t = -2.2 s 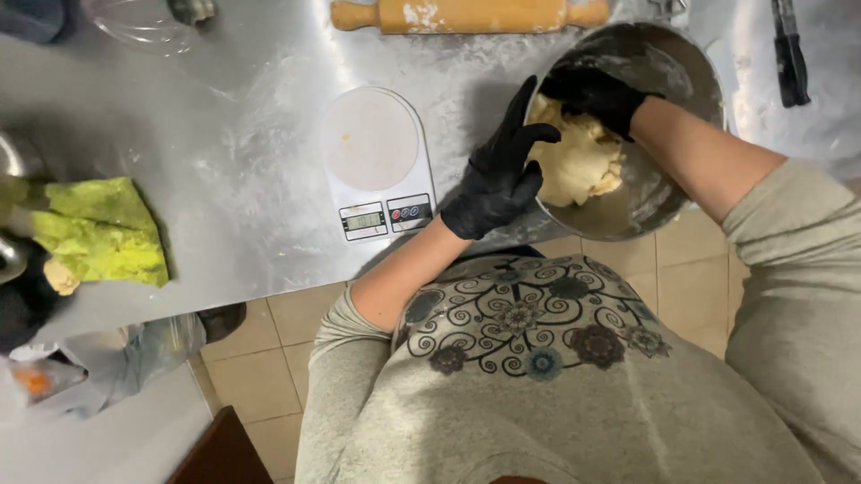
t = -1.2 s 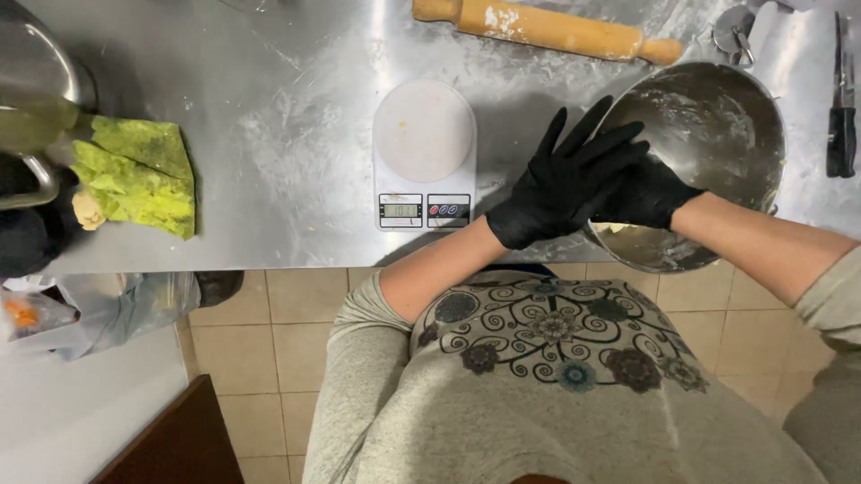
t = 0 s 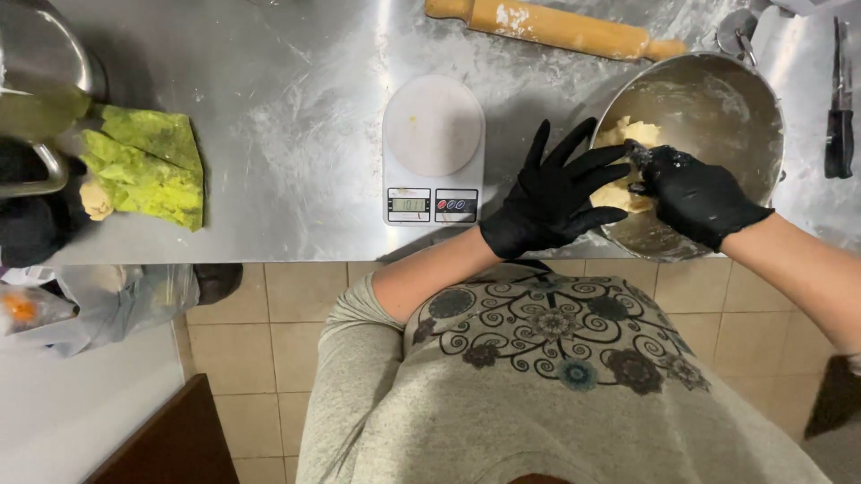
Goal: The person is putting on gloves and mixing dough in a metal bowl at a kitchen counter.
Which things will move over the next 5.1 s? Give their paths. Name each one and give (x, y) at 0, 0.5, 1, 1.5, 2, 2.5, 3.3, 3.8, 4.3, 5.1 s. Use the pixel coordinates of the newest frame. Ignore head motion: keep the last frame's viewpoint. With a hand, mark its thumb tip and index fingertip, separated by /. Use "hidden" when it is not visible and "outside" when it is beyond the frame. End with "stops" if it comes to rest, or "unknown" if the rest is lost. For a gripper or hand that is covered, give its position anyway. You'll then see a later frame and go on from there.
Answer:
metal mixing bowl: (683, 156) (699, 182) (693, 181) (702, 180) (727, 188) (712, 178) (723, 189) (738, 194) (722, 182) (716, 158)
pale yellow dough: (627, 164) (637, 172) (634, 189) (621, 170) (624, 174) (622, 162) (637, 165) (642, 171) (638, 157) (650, 137)
left hand: (618, 217)/(623, 162) (615, 259)/(649, 183) (616, 209)/(626, 155) (610, 212)/(609, 202) (648, 217)/(650, 195) (628, 241)/(618, 212) (638, 244)/(635, 211) (640, 238)/(670, 195) (637, 244)/(630, 211) (624, 207)/(617, 128)
right hand: (643, 193)/(641, 154) (615, 210)/(594, 208) (603, 199)/(603, 192) (638, 210)/(649, 196) (618, 183)/(622, 182) (623, 217)/(623, 197) (654, 203)/(641, 190) (614, 200)/(614, 192) (643, 202)/(635, 182) (649, 199)/(653, 185)

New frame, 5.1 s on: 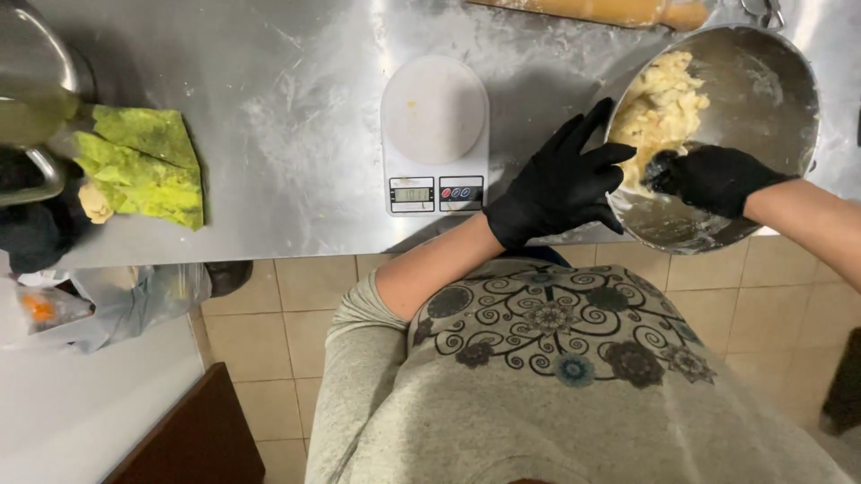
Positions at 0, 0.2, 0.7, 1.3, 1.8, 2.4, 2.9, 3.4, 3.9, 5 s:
metal mixing bowl: (712, 140) (711, 147) (717, 172) (698, 163) (707, 177) (714, 172) (720, 179) (725, 164) (727, 172) (708, 169)
pale yellow dough: (658, 116) (662, 121) (678, 144) (667, 135) (682, 133) (655, 141) (644, 143) (641, 148) (613, 161) (617, 190)
left hand: (615, 193)/(608, 110) (617, 189)/(613, 112) (624, 223)/(638, 182) (620, 200)/(628, 164) (619, 231)/(634, 186) (631, 235)/(634, 157) (609, 244)/(630, 195) (633, 225)/(629, 134) (596, 175)/(608, 100) (606, 156)/(636, 114)
right hand: (655, 182)/(662, 166) (655, 183)/(667, 171) (620, 218)/(608, 214) (613, 193)/(600, 190) (630, 207)/(624, 198) (604, 188)/(597, 189) (602, 216)/(604, 195) (647, 215)/(637, 195) (592, 131)/(622, 101) (583, 191)/(609, 147)

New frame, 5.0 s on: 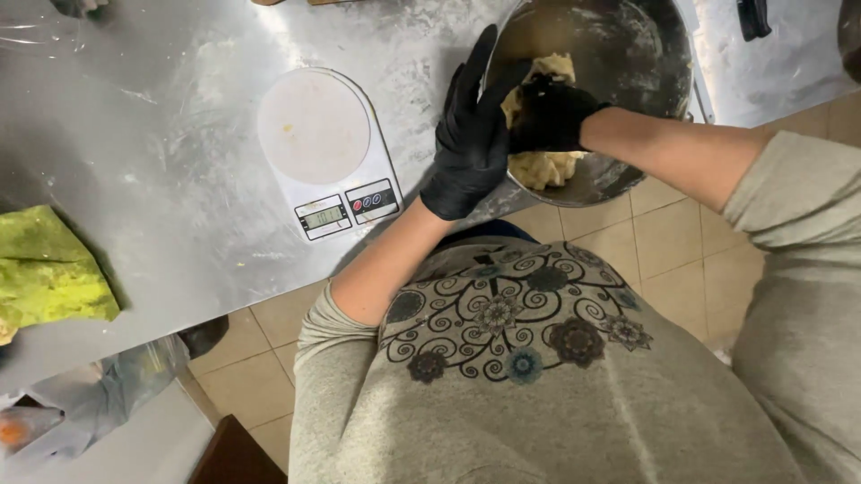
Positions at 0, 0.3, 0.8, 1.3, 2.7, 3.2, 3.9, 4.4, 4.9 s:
metal mixing bowl: (587, 94) (591, 90) (588, 86) (598, 78) (598, 78) (598, 78) (598, 78) (606, 82) (582, 113)
pale yellow dough: (543, 129) (555, 114) (574, 138) (541, 106) (573, 71) (586, 79) (547, 78) (560, 122) (585, 146)
left hand: (503, 103)/(515, 52) (523, 98)/(528, 50) (529, 100)/(542, 52) (483, 69)/(483, 31) (644, 154)/(655, 113) (675, 185)/(676, 176) (523, 150)/(510, 89) (543, 178)/(526, 112) (539, 168)/(520, 104)
right hand: (510, 140)/(524, 88) (500, 117)/(497, 98) (525, 114)/(525, 91) (551, 132)/(547, 85) (699, 9)/(617, 1) (619, 35)/outside (579, 69)/(602, 43) (520, 128)/(529, 72) (549, 118)/(534, 81)

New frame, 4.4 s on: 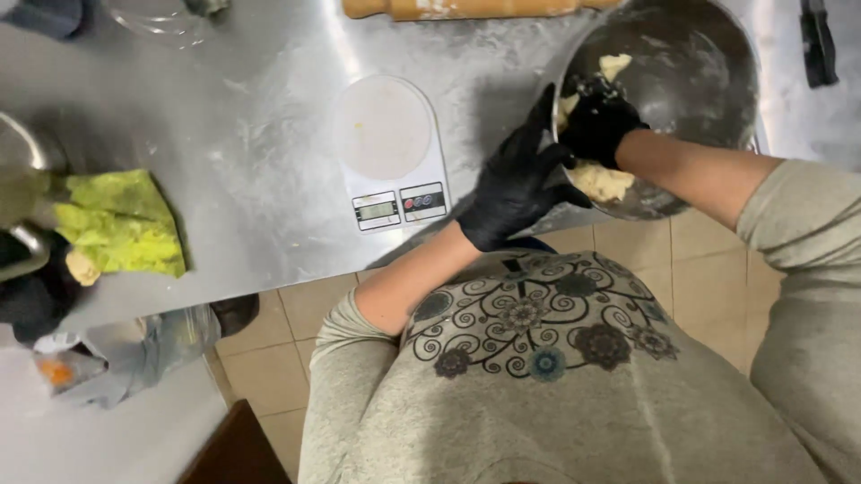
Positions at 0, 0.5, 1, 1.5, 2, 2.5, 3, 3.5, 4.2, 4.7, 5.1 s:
metal mixing bowl: (655, 105) (631, 131) (606, 96) (643, 106) (651, 98) (635, 102) (624, 106) (621, 91) stops
pale yellow dough: (596, 155) (619, 180) (558, 129) (568, 117) (556, 130) (553, 137) (592, 133) (584, 108) (566, 116) (576, 147) (551, 136)
left hand: (583, 196)/(573, 133) (580, 186)/(569, 124) (542, 181)/(531, 134) (549, 181)/(548, 156) (557, 201)/(541, 160) (554, 187)/(545, 148) (556, 189)/(552, 139) (560, 189)/(545, 139) (559, 194)/(541, 153) (559, 185)/(552, 151) (559, 191)/(537, 152)
right hand: (557, 158)/(569, 107) (584, 152)/(573, 117) (595, 174)/(593, 138) (546, 145)/(549, 113) (567, 134)/(568, 108) (550, 167)/(544, 161) (551, 151)/(545, 139) (575, 166)/(553, 146) (557, 140)/(583, 92) (560, 128)/(557, 86) (554, 130)/(550, 98)

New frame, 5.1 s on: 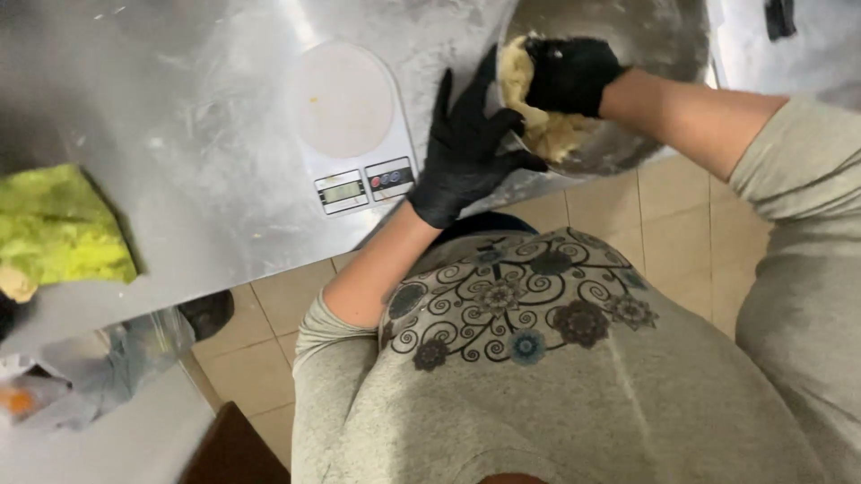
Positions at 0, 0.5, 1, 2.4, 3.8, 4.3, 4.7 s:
metal mixing bowl: (603, 65) (599, 75) (610, 86) (617, 83) (623, 84) (597, 92) (593, 97)
pale yellow dough: (535, 102) (557, 94) (560, 100) (554, 126) (562, 82) (536, 115) (529, 112)
left hand: (543, 168)/(518, 127) (541, 166)/(520, 122) (541, 172)/(522, 138) (541, 154)/(535, 114) (561, 184)/(551, 126) (525, 166)/(514, 131) (526, 181)/(516, 132)
right hand: (538, 96)/(532, 60) (592, 117)/(574, 103) (601, 137)/(590, 106) (560, 115)/(552, 81) (540, 161)/(544, 167) (591, 156)/(591, 155) (568, 122)/(552, 97)

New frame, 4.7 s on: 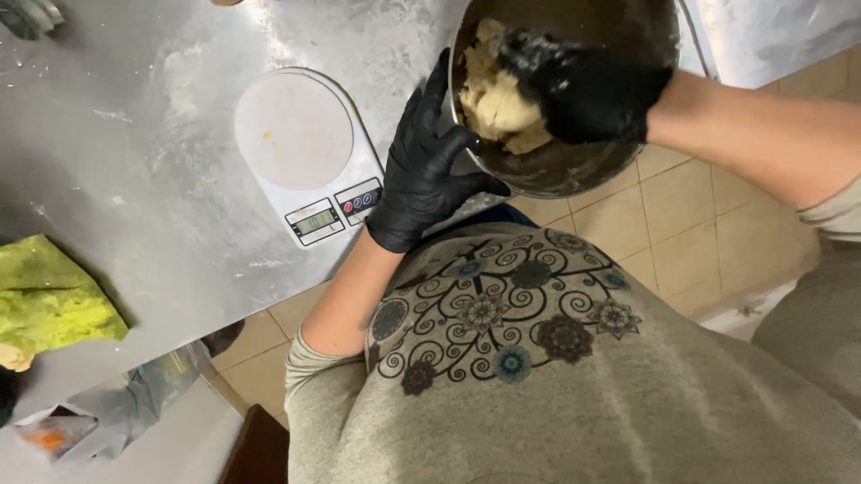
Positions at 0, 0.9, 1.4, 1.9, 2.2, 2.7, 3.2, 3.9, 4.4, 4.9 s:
metal mixing bowl: (564, 83) (579, 61) (550, 63) (564, 65) (573, 71) (562, 64) (560, 47) (553, 41) (574, 55) (588, 78)
pale yellow dough: (500, 94) (526, 73) (519, 69) (524, 105) (541, 116) (510, 78) (504, 67) (522, 48) (519, 51) (536, 52)
left hand: (501, 180)/(484, 131) (518, 174)/(490, 140) (500, 168)/(472, 116) (510, 164)/(483, 110) (509, 152)/(478, 74) (501, 165)/(485, 111) (512, 166)/(485, 103) (483, 135)/(463, 100) (513, 180)/(488, 131) (523, 179)/(493, 135)
right hand: (544, 101)/(523, 74) (531, 66)/(521, 50) (554, 118)/(546, 114) (498, 100)/(492, 65) (492, 110)/(485, 67) (533, 89)/(523, 44) (519, 90)/(503, 66) (524, 66)/(506, 36) (534, 81)/(532, 73) (537, 89)/(540, 81)

